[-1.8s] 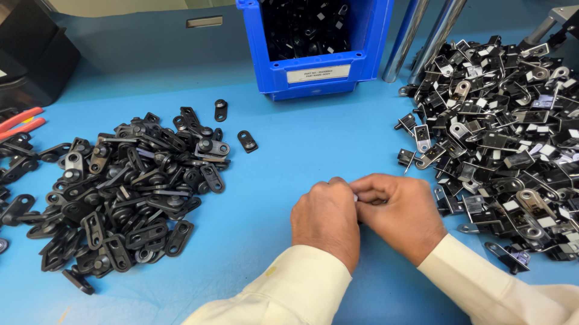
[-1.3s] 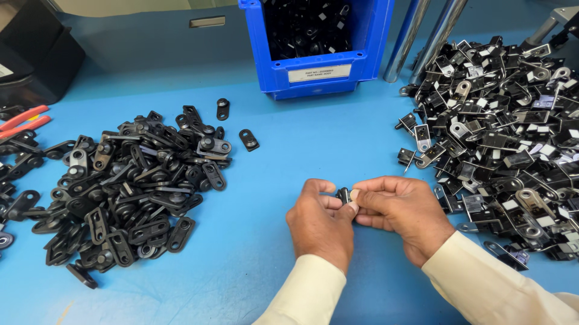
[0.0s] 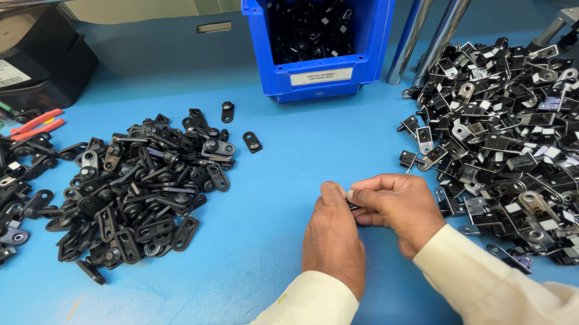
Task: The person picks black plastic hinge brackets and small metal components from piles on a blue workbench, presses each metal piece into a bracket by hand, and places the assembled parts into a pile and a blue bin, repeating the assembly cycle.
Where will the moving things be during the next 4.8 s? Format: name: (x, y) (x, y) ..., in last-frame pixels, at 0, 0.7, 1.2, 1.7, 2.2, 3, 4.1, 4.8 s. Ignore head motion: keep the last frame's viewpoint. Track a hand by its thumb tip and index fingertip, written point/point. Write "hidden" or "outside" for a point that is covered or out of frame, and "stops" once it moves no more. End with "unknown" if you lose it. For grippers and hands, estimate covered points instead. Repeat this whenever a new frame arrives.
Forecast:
black hinge bracket with metal insert: (351, 204) (353, 200) (347, 204) (349, 194) (344, 187) (363, 196) (366, 189) (368, 197)
left hand: (345, 230)/(340, 202) (354, 213)/(348, 182) (347, 209)/(342, 191) (349, 207)/(344, 180) (352, 187)/(330, 177) (364, 194)/(354, 193) (360, 187)/(359, 193) (365, 213)/(360, 193)
right hand: (354, 193)/(352, 193) (371, 191)/(366, 203) (365, 198)/(360, 206) (361, 212)/(359, 212) (361, 207)/(358, 197) (387, 194)/(375, 193) (375, 189)/(368, 203) (390, 193)/(381, 194)

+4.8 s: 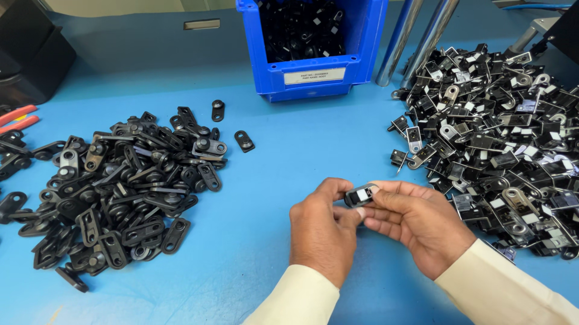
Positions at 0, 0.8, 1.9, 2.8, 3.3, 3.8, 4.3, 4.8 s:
black hinge bracket with metal insert: (360, 196) (306, 35) stops
black plastic hinge bracket: (244, 141) (249, 146) (319, 196) (315, 197) (337, 205) (354, 210) (353, 209) (359, 196)
metal angle piece with white pad: (399, 159) (399, 159) (370, 175) (384, 175) (375, 179) (363, 202) (363, 211) (364, 194)
left hand: (356, 212)/(351, 192) (258, 152)/(251, 141) (316, 190)/(316, 185) (307, 195)/(305, 192) (323, 200)/(322, 202) (337, 206)/(343, 212) (340, 206)/(342, 211) (348, 210)/(348, 203)
right hand: (380, 192)/(370, 193) (405, 123)/(398, 113) (364, 184)/(368, 168) (379, 181)/(384, 163) (376, 192)/(378, 172) (363, 214)/(367, 194) (363, 224)/(357, 198) (360, 201)/(357, 194)

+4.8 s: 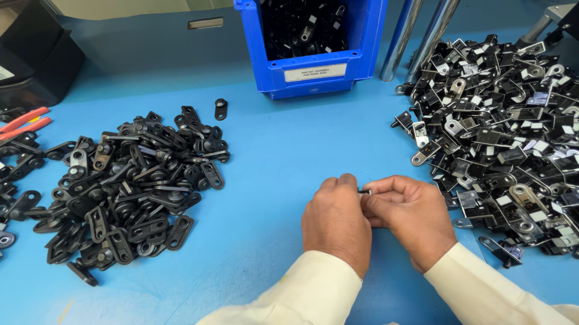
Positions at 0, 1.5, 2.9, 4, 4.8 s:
black plastic hinge bracket: (362, 193) (361, 207) (337, 194) (349, 195) (343, 189)
metal angle piece with white pad: (366, 191) (359, 198) (337, 192) (355, 194) (348, 186)
left hand: (352, 207)/(352, 201) (362, 214)/(354, 189) (341, 198)/(329, 184) (357, 192)/(344, 186) (350, 187)/(339, 183)
right hand: (365, 198)/(362, 191) (368, 198)/(366, 211) (355, 211)/(349, 200) (372, 191)/(369, 194) (363, 204)/(356, 204)

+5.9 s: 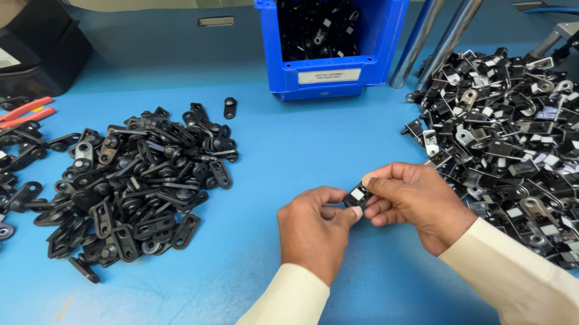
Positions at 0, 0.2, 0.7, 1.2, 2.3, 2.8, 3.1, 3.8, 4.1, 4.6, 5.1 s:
black plastic hinge bracket: (356, 198) (346, 147) hidden hidden hidden hidden hidden hidden hidden hidden hidden
metal angle piece with white pad: (359, 193) (345, 143) hidden hidden hidden hidden hidden hidden hidden hidden hidden
black plastic hinge bracket: (230, 108) (230, 108) (227, 106) (303, 149) (341, 208) (342, 206) (343, 207) (347, 199) (344, 199) (341, 200) (353, 207)
metal angle piece with white pad: (413, 128) (413, 128) (413, 128) (400, 133) (352, 197) (350, 200) (350, 204) (351, 197) (350, 197) (347, 200) (350, 205)
left hand: (355, 211)/(348, 204) (338, 204)/(329, 196) (233, 109)/(225, 94) (292, 151)/(291, 140) (328, 203)/(326, 203) (328, 203)/(330, 208) (332, 201)/(333, 203) (352, 209)/(330, 194) (338, 205)/(331, 197) (336, 214)/(331, 189) (357, 221)/(347, 199)
right hand: (371, 184)/(368, 190) (361, 132)/(356, 128) (429, 152)/(427, 144) (394, 145)/(404, 124) (355, 210)/(356, 185) (349, 212)/(349, 189) (350, 214)/(345, 192) (362, 194)/(357, 195) (357, 195)/(355, 195) (353, 198)/(352, 189) (361, 205)/(364, 214)

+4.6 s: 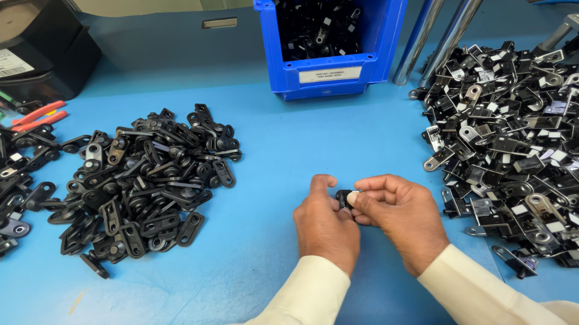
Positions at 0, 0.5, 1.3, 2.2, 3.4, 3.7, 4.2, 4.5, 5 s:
black plastic hinge bracket: (344, 199) (355, 205) (346, 201) (355, 196) (358, 190) (360, 198) (359, 195) (359, 196) (362, 193)
metal angle piece with white pad: (349, 199) (352, 202) (345, 198) (355, 195) (362, 189) (362, 201) (363, 195) (363, 195) (363, 191)
left hand: (340, 212)/(334, 187) (360, 219)/(350, 197) (349, 207)/(343, 187) (367, 195)/(343, 192) (347, 188)/(351, 185) (348, 194)/(352, 197) (347, 193)/(349, 193) (345, 194)/(344, 193) (353, 189)/(356, 200)
right hand: (357, 196)/(355, 188) (364, 203)/(368, 212) (369, 222)/(365, 212) (378, 200)/(370, 206) (377, 191)/(366, 198) (371, 197)/(368, 203) (375, 197)/(370, 196) (374, 200)/(364, 203) (375, 192)/(367, 204)

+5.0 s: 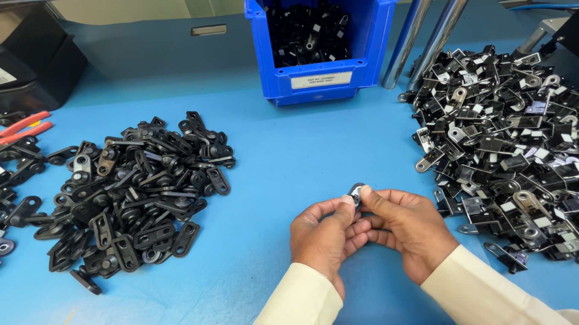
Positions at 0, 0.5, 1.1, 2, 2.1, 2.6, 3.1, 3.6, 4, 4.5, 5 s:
black plastic hinge bracket: (356, 195) (344, 189) (353, 197) (341, 54) stops
metal angle piece with white pad: (356, 193) (345, 188) (356, 195) (341, 53) stops
black plastic hinge bracket: hidden hidden (222, 151) (222, 151) (228, 152) (235, 156) (311, 185) (298, 193) (299, 183) (343, 195) (352, 201)
metal angle piece with white pad: (423, 139) (423, 139) (423, 139) (423, 139) (423, 139) (423, 139) (378, 131) (350, 158) (348, 166) (360, 189) (372, 192)
left hand: (347, 192)/(351, 203) (335, 184)/(337, 194) (349, 194)/(342, 196) (224, 165)/(222, 148) (220, 156)/(225, 148) (236, 159)/(239, 151) (323, 196)/(311, 164) (300, 207)/(298, 179) (295, 184)/(300, 184) (349, 197)/(349, 190) (339, 196)/(335, 197)
right hand: (368, 194)/(361, 206) (380, 195)/(371, 191) (367, 198)/(361, 191) (393, 195)/(390, 182) (413, 167)/(415, 141) (408, 156)/(400, 138) (383, 129)/(378, 114) (350, 171)/(345, 148) (352, 177)/(348, 163) (359, 202)/(358, 183) (369, 208)/(372, 188)

